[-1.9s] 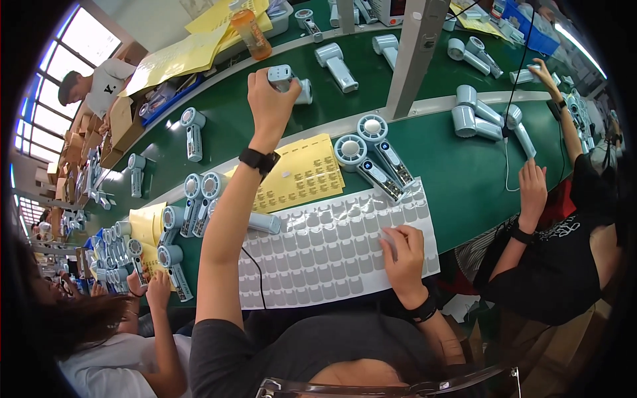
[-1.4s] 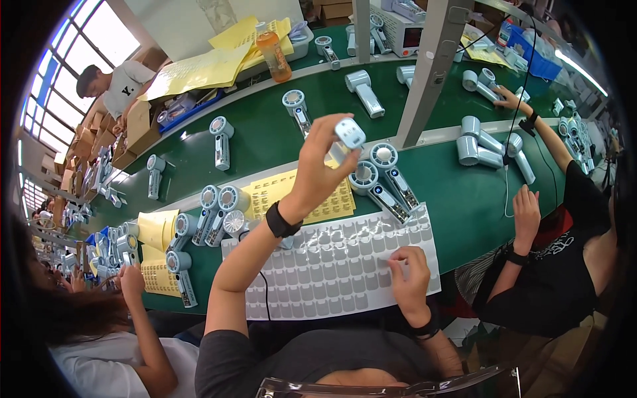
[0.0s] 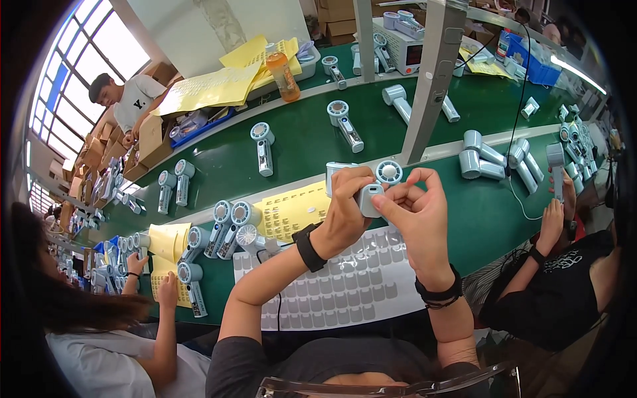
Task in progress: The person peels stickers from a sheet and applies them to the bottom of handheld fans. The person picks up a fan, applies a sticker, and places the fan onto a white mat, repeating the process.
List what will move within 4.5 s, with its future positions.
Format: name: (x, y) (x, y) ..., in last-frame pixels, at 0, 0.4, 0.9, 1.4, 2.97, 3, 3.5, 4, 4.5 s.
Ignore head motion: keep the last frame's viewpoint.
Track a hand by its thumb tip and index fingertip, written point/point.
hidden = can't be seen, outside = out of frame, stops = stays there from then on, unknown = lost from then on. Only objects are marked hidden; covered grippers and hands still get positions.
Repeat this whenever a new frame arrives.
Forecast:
light blue handheld fan: (356, 189) (356, 190) (342, 116) (388, 107) stops
light blue handheld fan: (344, 124) (344, 124) (344, 124) (405, 116) (402, 171) (401, 171) (396, 173) (391, 175) (336, 111)
left hand: (380, 192)/(366, 180) (383, 199)/(370, 181) (345, 142)/(355, 135) (380, 133)/(391, 122) (399, 206)/(406, 178) (399, 206)/(406, 178) unknown
right hand: (376, 199)/(405, 180) (376, 197)/(409, 183) (431, 227)/(439, 227) (440, 265)/(439, 251) (410, 197)/(439, 177) (409, 197)/(439, 177) (409, 199)/(438, 180) (414, 191)/(436, 186) (436, 247)/(439, 242)

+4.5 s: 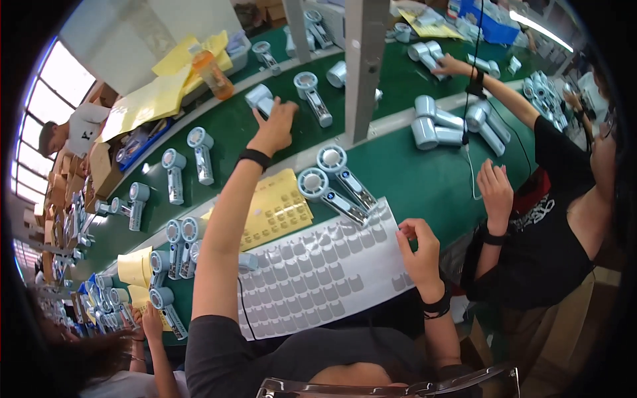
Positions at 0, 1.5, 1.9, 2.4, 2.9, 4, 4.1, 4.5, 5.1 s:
light blue handheld fan: (264, 103) (341, 69) stops
light blue handheld fan: (312, 97) (308, 185) (304, 188) (296, 155) (252, 127) (259, 117) stops
light blue handheld fan: (201, 153) (201, 153) (201, 153) (201, 153) (201, 153) (278, 132) (279, 140) (286, 173) (289, 187)
gray sticker: hidden (344, 204) (337, 201) (336, 170) hidden hidden hidden hidden hidden
gray sticker: hidden hidden hidden hidden hidden (379, 243) (379, 243) (382, 245) (298, 211)
left hand: (287, 127)/(298, 115) (326, 201)/(329, 169) (327, 205)/(335, 175) (311, 174)/(333, 150) (269, 152)/(278, 136) (274, 122)/(253, 112) (284, 134)/(261, 122) (322, 182)/(273, 162) (330, 196)/(287, 194)
right hand: (398, 230)/(401, 224) (348, 205)/(361, 176) (340, 204)/(368, 162) (371, 182)/(390, 172) (408, 214)/(414, 213) (374, 240)/(377, 234) (375, 238)/(378, 233) (379, 239)/(380, 236) (314, 202)/(340, 166)

